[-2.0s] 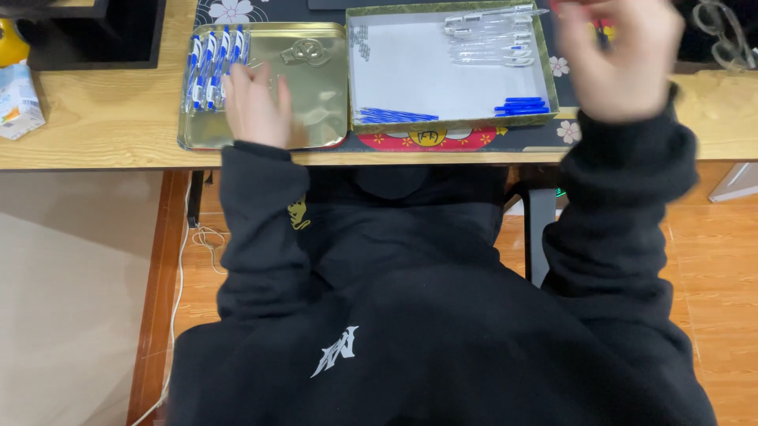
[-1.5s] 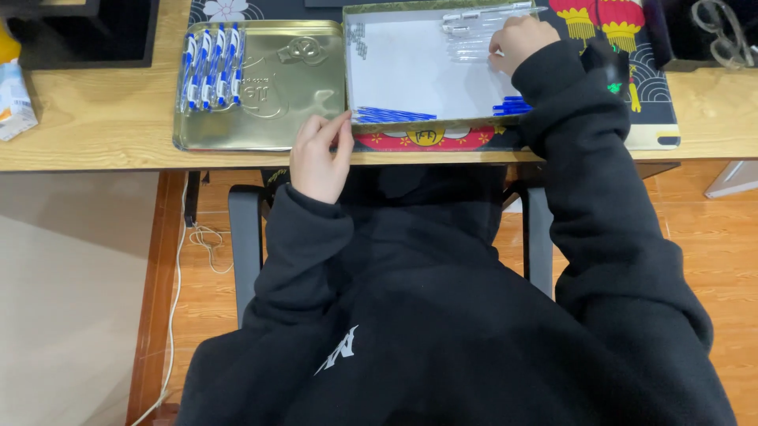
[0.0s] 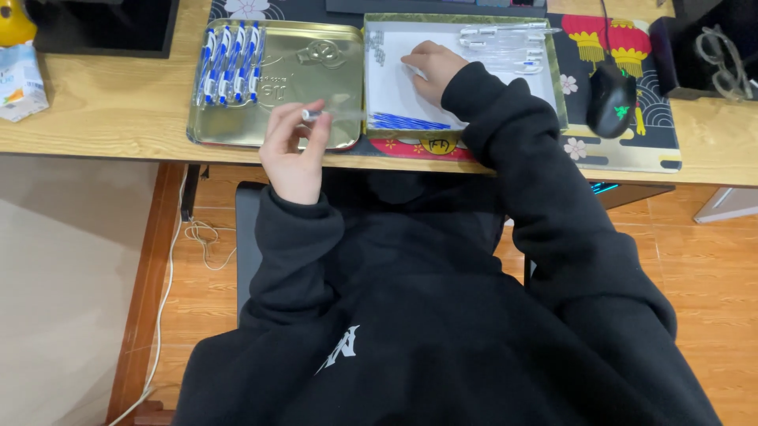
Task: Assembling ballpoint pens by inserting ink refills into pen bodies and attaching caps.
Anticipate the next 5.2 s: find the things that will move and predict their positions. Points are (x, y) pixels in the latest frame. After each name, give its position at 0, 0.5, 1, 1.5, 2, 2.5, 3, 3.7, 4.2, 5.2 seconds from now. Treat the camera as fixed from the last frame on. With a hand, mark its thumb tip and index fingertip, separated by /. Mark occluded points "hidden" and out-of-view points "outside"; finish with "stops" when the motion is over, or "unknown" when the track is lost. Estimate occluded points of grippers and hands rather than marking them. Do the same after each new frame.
clear pen barrel with white clip: (324, 115) (307, 115) (312, 119) (369, 144) (391, 156) (384, 153) (383, 151) (379, 149) (378, 143) (394, 160)
small metal spring: hidden (390, 64) (389, 63) (426, 83) (418, 142) (411, 139) hidden hidden hidden hidden
thin blue ink refill: hidden hidden hidden hidden hidden hidden hidden (403, 118) (439, 94) (413, 148)
left hand: (324, 114)/(320, 106) (318, 114)/(313, 108) (327, 116)/(322, 108) (388, 142)/(389, 128) (413, 152)/(419, 134) (404, 149)/(405, 136) (402, 148)/(406, 136) (398, 146)/(400, 135) (389, 140)/(395, 121) (414, 160)/(414, 126)
right hand: (413, 73)/(403, 59) (401, 69)/(391, 59) (402, 69)/(394, 62) (432, 87)/(432, 86) (422, 141)/(418, 136) (416, 137)/(413, 133) (406, 123)/(402, 111) (401, 115)/(409, 115) (454, 101)/(442, 98) (429, 147)/(418, 128)

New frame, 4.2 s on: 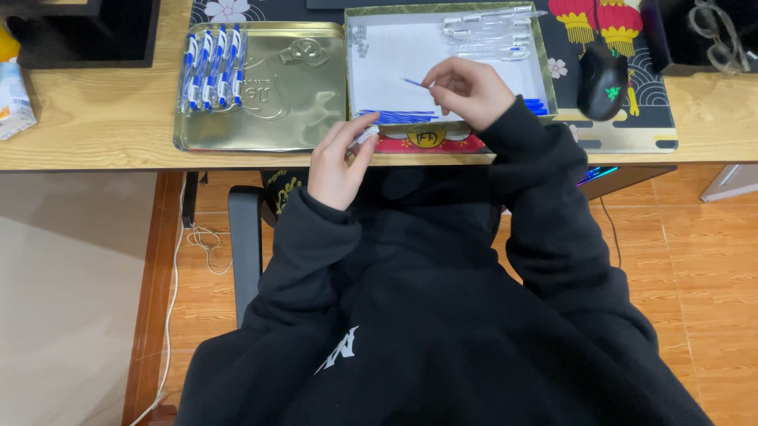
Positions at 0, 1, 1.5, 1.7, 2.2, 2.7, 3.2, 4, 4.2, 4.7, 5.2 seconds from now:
clear pen barrel with white clip: (361, 140) (380, 156) (378, 152) (379, 152) (384, 154) (396, 169) (397, 171) (391, 171) (395, 169) (400, 173) (406, 174)
thin blue ink refill: (420, 85) (397, 142) hidden hidden hidden hidden hidden hidden hidden hidden hidden
blue pen plunger cap: hidden hidden (520, 102) (515, 99) (488, 67) (439, 149) (438, 156) (425, 159) (420, 162) (429, 166) (438, 170)
left hand: (372, 136)/(377, 117) (399, 154)/(395, 120) (396, 150)/(386, 113) (396, 151)/(386, 115) (400, 152)/(406, 138) (420, 169)/(423, 156) (420, 168)/(424, 155) (417, 166)/(418, 156) (417, 167)/(417, 149) (427, 178)/(421, 149) (423, 184)/(418, 169)
right hand: (436, 92)/(424, 90) (412, 140)/(400, 122) (514, 95)/(522, 91) (511, 95)/(522, 93) (483, 84)/(482, 76) (438, 149)/(440, 136) (435, 159)/(438, 150) (430, 161)/(438, 154) (420, 165)/(424, 158) (418, 176)/(415, 163) (451, 165)/(423, 168)

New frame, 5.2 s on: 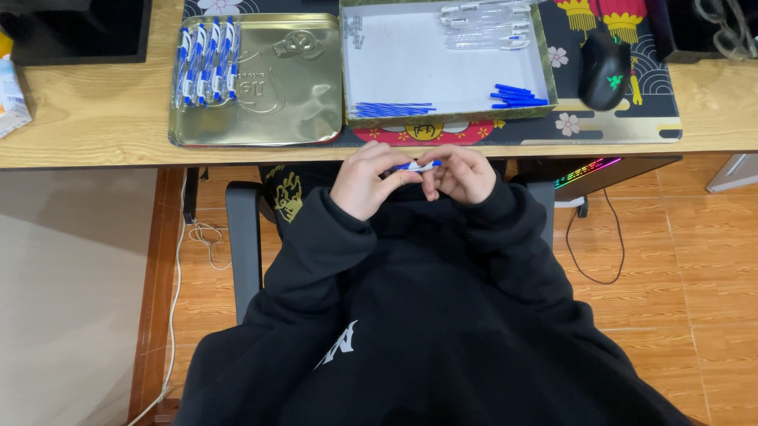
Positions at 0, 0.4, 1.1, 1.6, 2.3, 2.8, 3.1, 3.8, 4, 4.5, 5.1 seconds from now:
clear pen barrel with white clip: (404, 168) (414, 172) (281, 66) (248, 49) (235, 37) (234, 35) (233, 32) (234, 55) stops
blue pen plunger cap: (437, 163) (381, 116) (298, 47) (250, 30) hidden hidden hidden hidden hidden hidden hidden
clear pen barrel with white clip: (487, 45) (487, 45) (487, 45) (487, 45) (487, 45) (487, 45) (487, 45) (478, 42) (477, 40) (478, 42) (444, 46)
left hand: (421, 178)/(416, 162) (429, 185)/(427, 160) (267, 75)/(269, 47) (254, 64)/(250, 56) (261, 60)/(241, 42) (262, 64)/(243, 43) (267, 65)/(245, 29) (342, 127)/(355, 92) (337, 125)/(358, 95) (320, 130)/(359, 96) (356, 122)/(348, 82)
right hand: (450, 158)/(422, 162) (444, 162)/(432, 165) (456, 146)/(440, 139) (454, 145)/(437, 151) (446, 150)/(429, 157) (447, 150)/(431, 156) (451, 146)/(435, 152) (479, 46)/(483, 39) (476, 51)/(486, 47) (482, 41)/(486, 43) (434, 50)/(433, 38)

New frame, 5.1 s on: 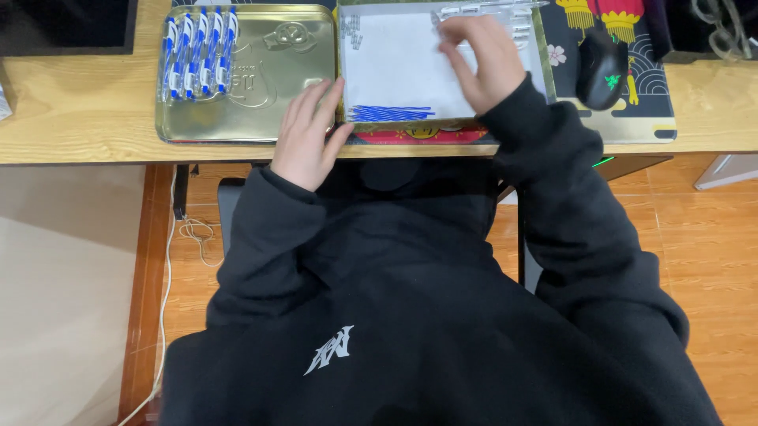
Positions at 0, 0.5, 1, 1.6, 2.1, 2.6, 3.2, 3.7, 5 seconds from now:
clear pen barrel with white clip: (444, 46) (296, 74) (292, 97) (293, 109) (288, 116) (336, 122) (344, 122) (350, 124) (321, 107)
small metal spring: hidden hidden (358, 40) (379, 47) (373, 63) (365, 85) (364, 106) (368, 109) hidden
left hand: (352, 122)/(344, 81) (284, 100)/(280, 88) (269, 103)/(277, 98) (267, 104)/(280, 102) (291, 107)/(286, 105) (346, 124)/(349, 101) (351, 125)/(356, 103) (353, 128)/(361, 107) (322, 112)/(323, 87)
right hand: (433, 50)/(433, 37) (371, 58)/(358, 39) (372, 58)/(362, 38) (387, 54)/(389, 49) (395, 66)/(407, 64) (373, 91)/(362, 86) (370, 115)/(363, 108) (372, 112)/(368, 108) (403, 79)/(410, 80)

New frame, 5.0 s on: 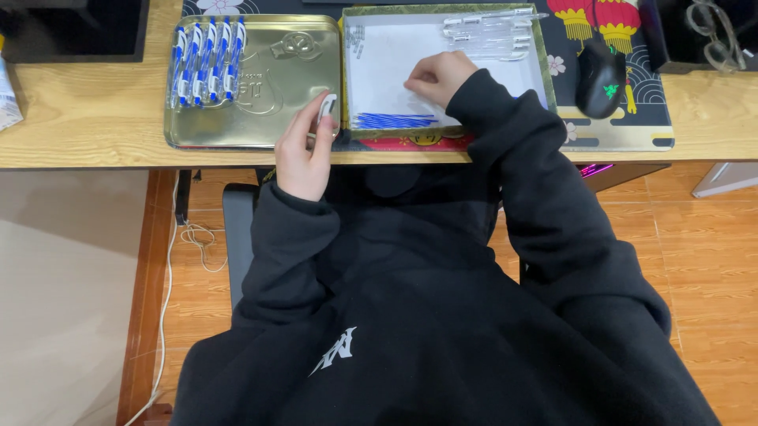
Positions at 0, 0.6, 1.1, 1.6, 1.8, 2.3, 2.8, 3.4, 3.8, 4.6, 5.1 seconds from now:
clear pen barrel with white clip: (324, 114) (332, 123) (328, 121) (332, 131) (332, 134) (336, 135) (346, 140) (351, 143) (368, 149) (394, 167) (391, 168)
thin blue ink refill: hidden (393, 118) (386, 60) (383, 104) (388, 100) (390, 100) hidden hidden hidden hidden hidden
blue pen plunger cap: hidden hidden hidden hidden hidden hidden hidden (505, 95) (484, 62) (438, 157) (432, 158)
left hand: (326, 118)/(327, 94) (339, 124)/(342, 102) (333, 122)/(337, 94) (348, 127)/(349, 113) (351, 128)/(353, 120) (353, 129)/(354, 120) (368, 138)/(360, 116) (374, 140)/(368, 120) (391, 148)/(393, 137) (419, 166)/(422, 153) (418, 164)/(421, 153)
right hand: (403, 88)/(410, 89) (394, 116)/(401, 114) (397, 75)/(387, 71) (408, 86)/(371, 106) (424, 59)/(377, 108) (423, 59)/(375, 108) (472, 81)/(473, 76) (505, 90)/(512, 89) (475, 83)/(480, 55) (436, 156)/(452, 149) (431, 162)/(444, 151)

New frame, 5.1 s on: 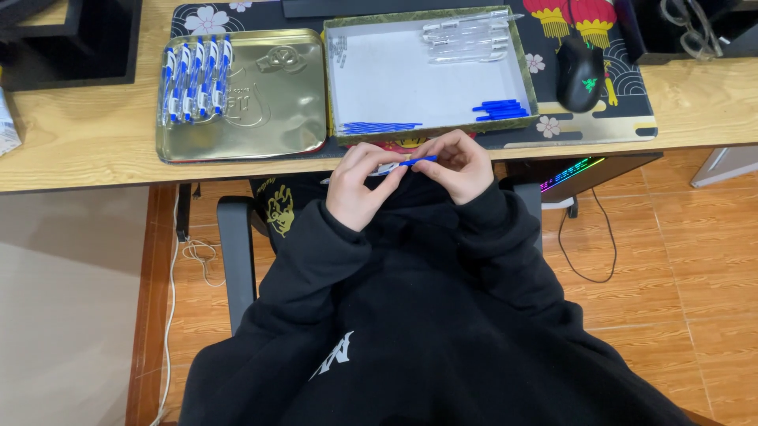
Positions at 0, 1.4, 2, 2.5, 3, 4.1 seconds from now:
clear pen barrel with white clip: (378, 172) (376, 170) (388, 175) (396, 157) (399, 161) (409, 166)
blue pen plunger cap: (418, 160) (398, 163) (413, 156) (424, 151) (429, 158) (437, 161)
left hand: (404, 166)/(406, 155) (400, 167)/(393, 141) (410, 173)/(406, 152) (394, 162)/(398, 151) (399, 165)/(401, 154) (401, 167)/(409, 160)
right hand: (416, 164)/(429, 153) (408, 172)/(396, 158) (410, 173)/(409, 162) (445, 143)/(417, 137) (440, 148)/(409, 149) (445, 148)/(418, 157)

